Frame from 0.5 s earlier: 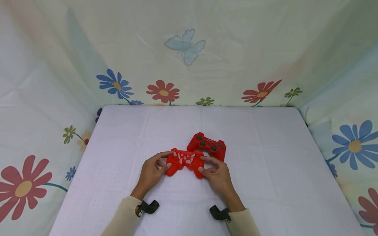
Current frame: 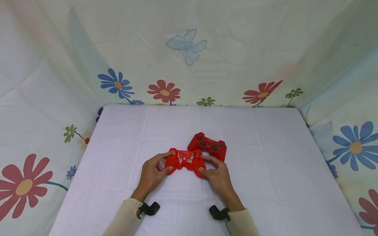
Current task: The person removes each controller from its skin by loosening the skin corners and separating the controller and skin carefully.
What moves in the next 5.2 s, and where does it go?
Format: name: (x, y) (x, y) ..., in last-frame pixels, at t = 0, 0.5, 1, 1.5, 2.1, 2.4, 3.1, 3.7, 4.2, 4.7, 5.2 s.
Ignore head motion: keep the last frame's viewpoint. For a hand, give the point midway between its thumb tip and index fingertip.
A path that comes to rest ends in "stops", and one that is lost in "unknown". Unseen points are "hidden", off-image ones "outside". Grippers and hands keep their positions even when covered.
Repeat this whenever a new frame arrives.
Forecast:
red silicone controller skin: (185, 161) (179, 159) (180, 159) (178, 158) (153, 145) (145, 141) stops
left hand: (181, 160) (173, 157) (174, 158) (172, 159) (147, 146) (140, 141) (138, 140) (137, 136) (159, 131) (193, 128) (206, 135)
right hand: (208, 163) (202, 157) (206, 160) (201, 164) (177, 147) (168, 142) (166, 142) (167, 140) (182, 130) (223, 128) (222, 140)

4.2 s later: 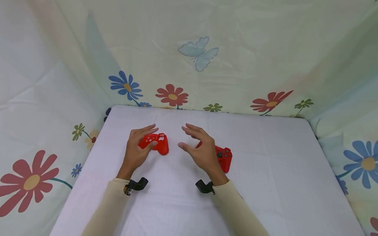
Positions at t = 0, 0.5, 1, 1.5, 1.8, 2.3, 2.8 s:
red game controller: (216, 153) (216, 153) (216, 153) (215, 152) (215, 151) (211, 144) (211, 144)
left hand: (166, 135) (200, 133) (212, 141) (215, 146) (215, 147) (211, 141) (210, 141)
right hand: (189, 135) (230, 135) (228, 147) (226, 151) (226, 149) (224, 142) (223, 143)

